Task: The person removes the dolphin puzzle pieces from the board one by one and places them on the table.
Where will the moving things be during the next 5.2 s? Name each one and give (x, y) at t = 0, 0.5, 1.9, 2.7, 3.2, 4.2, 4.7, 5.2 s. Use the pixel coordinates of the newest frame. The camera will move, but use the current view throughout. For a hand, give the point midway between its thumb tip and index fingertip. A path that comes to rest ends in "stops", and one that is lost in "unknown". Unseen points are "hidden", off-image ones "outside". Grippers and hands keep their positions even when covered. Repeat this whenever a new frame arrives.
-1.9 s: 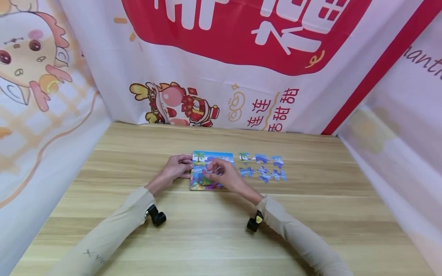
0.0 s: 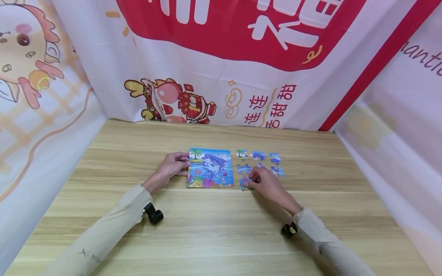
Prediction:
blue and pink edge puzzle piece: (210, 182) (210, 182) (210, 181) (219, 177) (247, 175) (267, 186) stops
right hand: (243, 181) (233, 175) (207, 177) (220, 170) (248, 173) (266, 181) (267, 180) (255, 174)

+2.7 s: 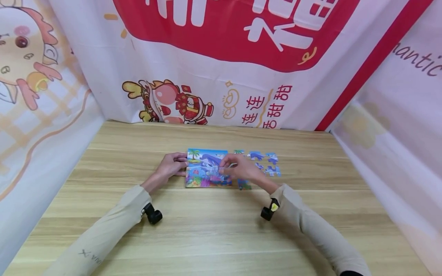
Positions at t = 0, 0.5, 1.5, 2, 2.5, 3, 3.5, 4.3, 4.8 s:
blue and pink edge puzzle piece: (217, 176) (244, 174) (264, 186) stops
blue corner puzzle piece with red fish: (226, 182) (226, 182) (226, 182) (226, 182) (226, 182) (226, 182) (225, 180) (225, 177) (260, 177)
right hand: (217, 170) (245, 173) (264, 181) (264, 180) (252, 173) (225, 170) (217, 175) (223, 169) (257, 171)

